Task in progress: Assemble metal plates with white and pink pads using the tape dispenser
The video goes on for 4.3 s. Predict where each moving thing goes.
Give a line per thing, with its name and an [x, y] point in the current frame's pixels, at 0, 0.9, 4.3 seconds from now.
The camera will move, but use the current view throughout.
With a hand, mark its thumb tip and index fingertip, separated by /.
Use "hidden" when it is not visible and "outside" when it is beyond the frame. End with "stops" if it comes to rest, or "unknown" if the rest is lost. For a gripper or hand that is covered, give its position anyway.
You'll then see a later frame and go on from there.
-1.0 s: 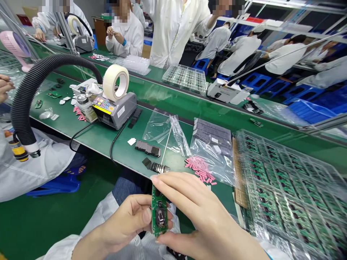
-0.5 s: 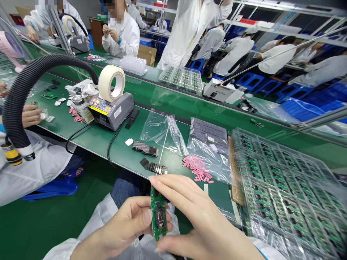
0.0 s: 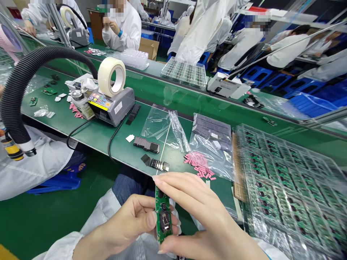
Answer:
green circuit board: [163, 214] [167, 218] [210, 106]
left hand: [158, 216]/[173, 219] [161, 219]/[175, 228] [137, 145]/[133, 153]
right hand: [157, 254]/[156, 183] outside/[162, 188] [212, 109]/[215, 105]

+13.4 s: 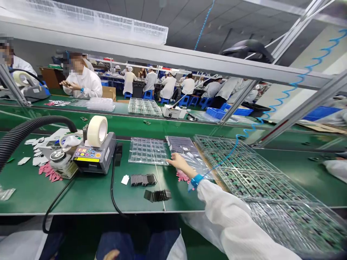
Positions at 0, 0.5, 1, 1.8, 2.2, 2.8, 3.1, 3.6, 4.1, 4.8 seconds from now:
right hand: [167, 156]/[169, 155] [163, 146]/[164, 147] [160, 148]/[160, 148] [162, 150]/[160, 151] [162, 148]/[161, 150] [164, 148]/[162, 150] stops

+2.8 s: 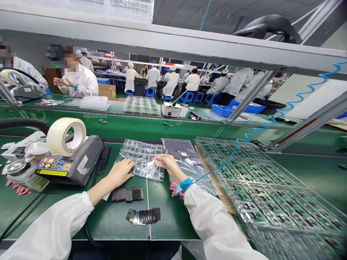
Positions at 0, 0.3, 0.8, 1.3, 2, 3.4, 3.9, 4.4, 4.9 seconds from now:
left hand: [134, 173]/[136, 167] [135, 172]/[136, 167] [134, 172]/[137, 167] [133, 171]/[136, 167] [135, 171]/[136, 167] [129, 164]/[129, 157] [132, 176]/[133, 173] [137, 175]/[134, 176] [136, 173]/[132, 176]

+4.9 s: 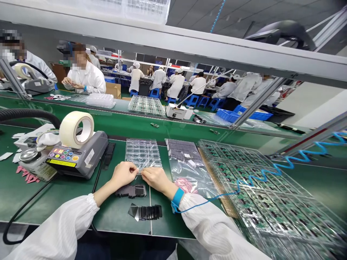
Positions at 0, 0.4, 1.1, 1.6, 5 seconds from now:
clear compartment tray in plastic wrap: [143, 156] [143, 158] [146, 164] [146, 165] [141, 161]
left hand: [140, 170]/[136, 173] [132, 160]/[129, 165] [115, 163]/[113, 164] [141, 158]/[138, 154] unknown
right hand: [140, 177]/[141, 174] [142, 175]/[144, 174] [162, 160]/[163, 163] [149, 158]/[150, 157] [147, 156]/[150, 147]

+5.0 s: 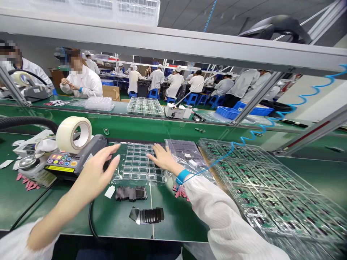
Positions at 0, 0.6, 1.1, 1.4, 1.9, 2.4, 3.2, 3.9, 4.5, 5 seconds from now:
right hand: [147, 157]/[150, 148] [115, 146]/[114, 142] [120, 144]/[120, 141] [122, 147]/[122, 144] [134, 137]/[134, 131] [157, 160]/[163, 151] [155, 179]/[153, 166] [138, 196]/[137, 188] [139, 196]/[139, 188] [139, 196]/[140, 189]

